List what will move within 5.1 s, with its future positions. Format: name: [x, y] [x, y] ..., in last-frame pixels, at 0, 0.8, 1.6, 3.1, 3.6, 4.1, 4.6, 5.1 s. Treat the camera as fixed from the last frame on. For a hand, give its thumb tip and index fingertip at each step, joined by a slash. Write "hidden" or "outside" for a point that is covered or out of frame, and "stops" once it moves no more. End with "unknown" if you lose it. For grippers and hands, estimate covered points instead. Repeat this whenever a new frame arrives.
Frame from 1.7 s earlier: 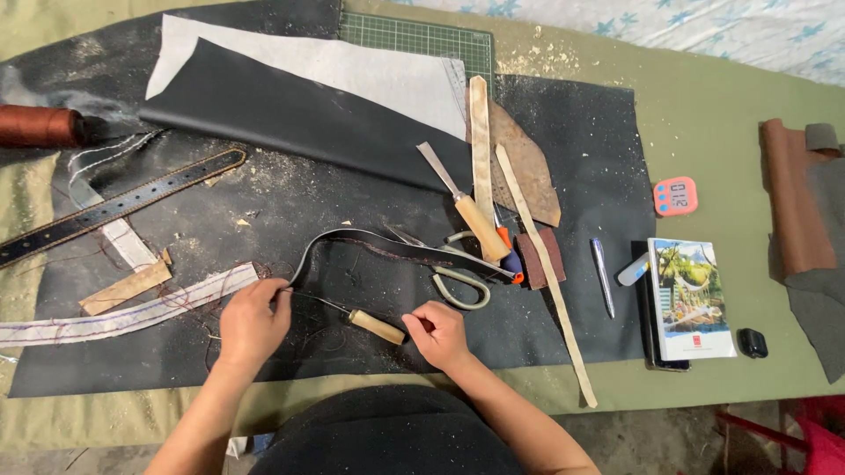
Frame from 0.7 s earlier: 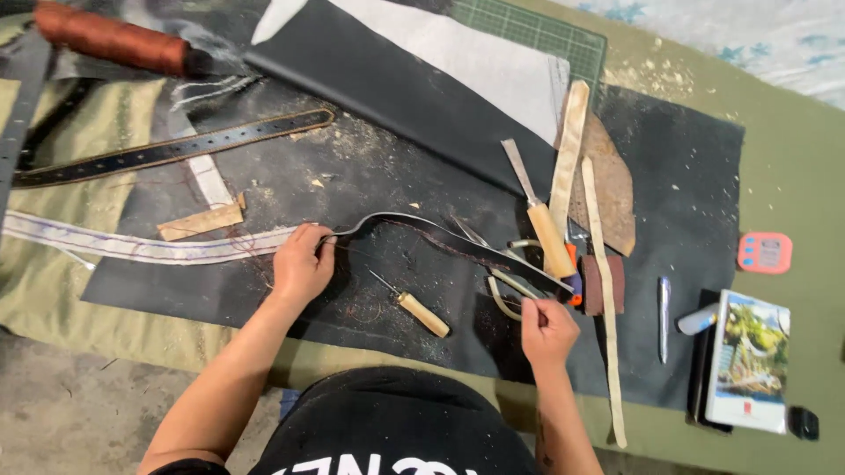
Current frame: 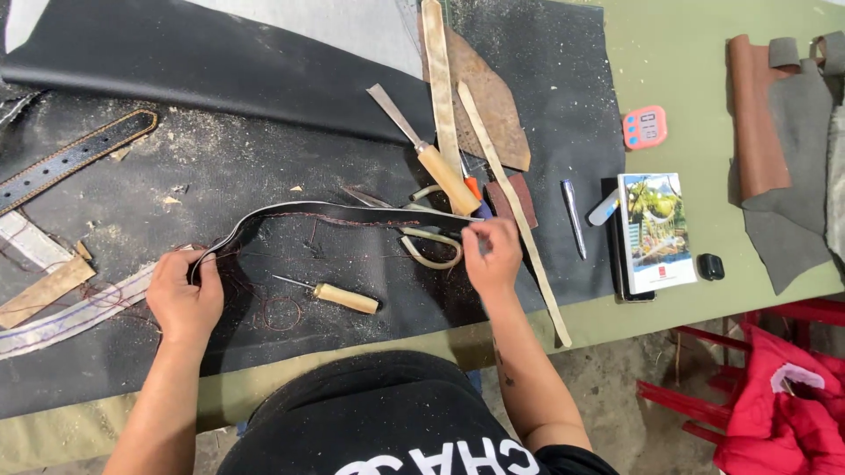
black leather strap with grey backing: [330, 212] [316, 210] [284, 215] [283, 217] [229, 203] [93, 215] [101, 208] [87, 204]
wooden-handled chisel: [430, 158] [423, 165] [404, 176] [348, 150] stops
wide beige pointed strip: [440, 86] [440, 86] [440, 86] [451, 113] [248, 192] [273, 191] [299, 177] [294, 186]
left hand: [208, 257]/[203, 256] [212, 255]/[208, 257] [209, 265]/[204, 262] [218, 259]/[209, 264] [190, 256]/[192, 254] outside [171, 251]/[164, 244] [184, 249]/[165, 243]
right hand: [467, 230]/[471, 231] [456, 207]/[461, 200] [404, 229]/[419, 185] [452, 205]/[467, 177] [332, 266]/[321, 250] [354, 260]/[343, 252] [377, 248]/[369, 241] [379, 249]/[373, 243]

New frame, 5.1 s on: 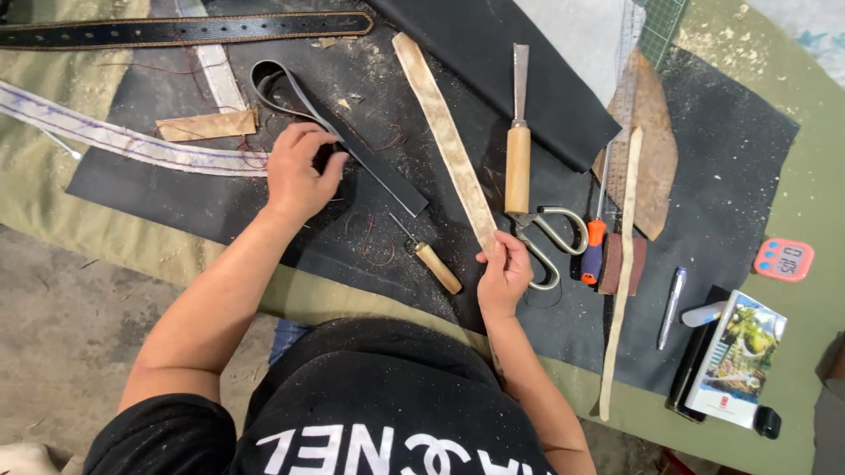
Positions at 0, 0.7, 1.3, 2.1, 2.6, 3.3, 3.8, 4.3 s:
black leather strap with grey backing: [284, 73] [313, 73] [296, 70] stops
wooden-handled awl: [430, 259] [430, 259] [430, 259] [430, 259] [430, 259] [429, 272] [583, 302] [545, 282]
wide beige pointed strip: [448, 145] [426, 148] [423, 148] [423, 152] [423, 155] [427, 150] [425, 142] [430, 156]
thin white rod: [57, 141] [57, 141] [29, 122] outside [46, 137] stops
left hand: [342, 153]/[334, 140] [356, 177]/[367, 173] [16, 110]/[24, 103] [8, 130]/outside [433, 236]/[445, 225] [430, 226]/[443, 198] [451, 279]/[462, 250] [396, 222]/[389, 221]
right hand: [499, 242]/[496, 233] [437, 259]/[442, 248] [441, 258]/[439, 248] [440, 258]/[440, 248] [450, 262]/[447, 254] [434, 293]/[447, 246] [634, 314]/[629, 302] [573, 284]/[581, 284]

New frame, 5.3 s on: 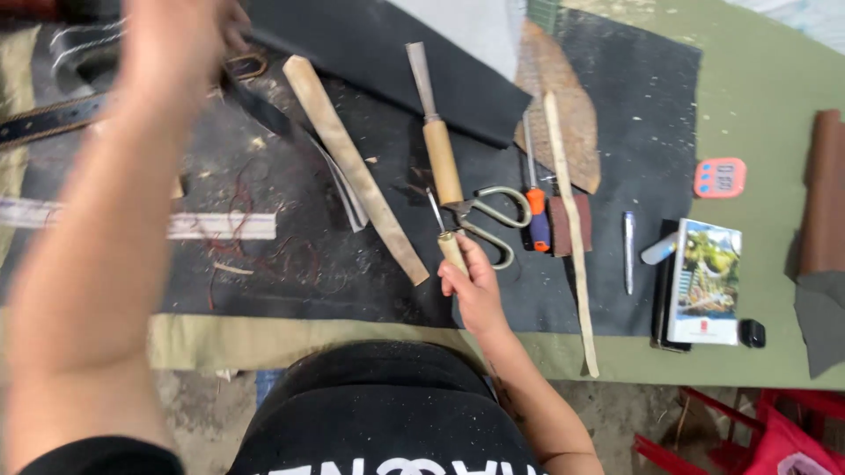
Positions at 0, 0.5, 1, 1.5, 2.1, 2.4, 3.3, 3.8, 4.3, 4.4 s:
black leather strap with grey backing: [271, 119] [312, 92] [358, 62] [401, 202] [415, 249] [412, 256] [413, 248] [423, 232] [431, 237] [432, 236]
wooden-handled awl: [450, 247] [462, 258] [468, 259] [387, 276] [517, 236] [515, 256] [521, 243] [470, 253] [397, 270] [398, 269]
left hand: [221, 25]/[209, 16] [317, 0]/outside [384, 218]/[387, 209] [335, 282]/[345, 282] [322, 258]/[332, 252] [325, 258]/[331, 252] [338, 248]/[339, 241] [353, 233]/[360, 228] stops
right hand: [444, 266]/[450, 238] [445, 269]/[446, 255] [437, 263]/[440, 260] [372, 298]/[374, 271] [493, 248]/[504, 239] [488, 269]/[507, 261] [499, 250]/[513, 245] [464, 263]/[460, 255] [402, 288]/[396, 261] [403, 286]/[397, 260]

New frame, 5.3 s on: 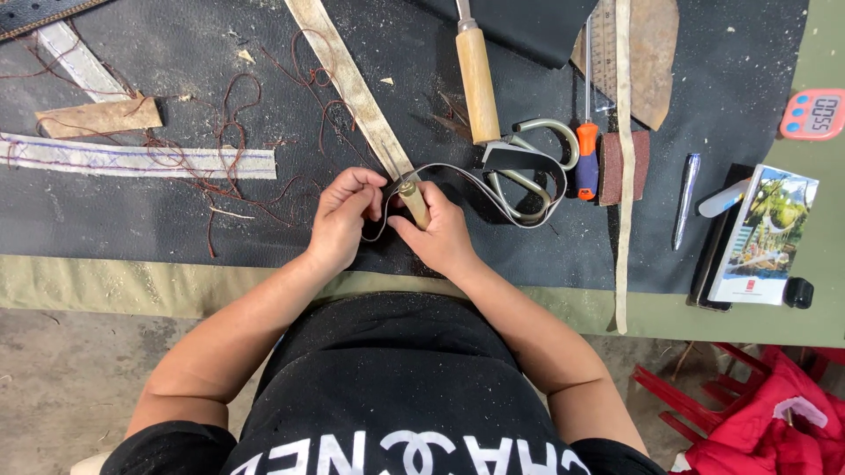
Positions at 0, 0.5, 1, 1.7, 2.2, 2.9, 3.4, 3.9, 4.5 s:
black leather strap with grey backing: [462, 174] [462, 186] [453, 174] [427, 192] [428, 176] [428, 143] [452, 142] [448, 144] [444, 141]
wooden-handled awl: [412, 198] [410, 199] [412, 188] [415, 190] [457, 166] [458, 147] [421, 205] [415, 209] [407, 209]
left hand: [370, 189]/[384, 181] [377, 204]/[387, 191] [336, 172]/[336, 153] [310, 195]/[310, 189] [379, 195]/[379, 183] [380, 155]/[384, 150] [360, 147]/[384, 146] [347, 182]/[347, 160] [343, 168]/[349, 158]
right hand: [390, 219]/[403, 195] [395, 216]/[406, 164] [396, 199]/[403, 198] [405, 205]/[415, 195] [440, 181]/[453, 181] [448, 159]/[463, 126] [420, 218]/[418, 190] [415, 219]/[414, 193] [409, 218]/[405, 191]

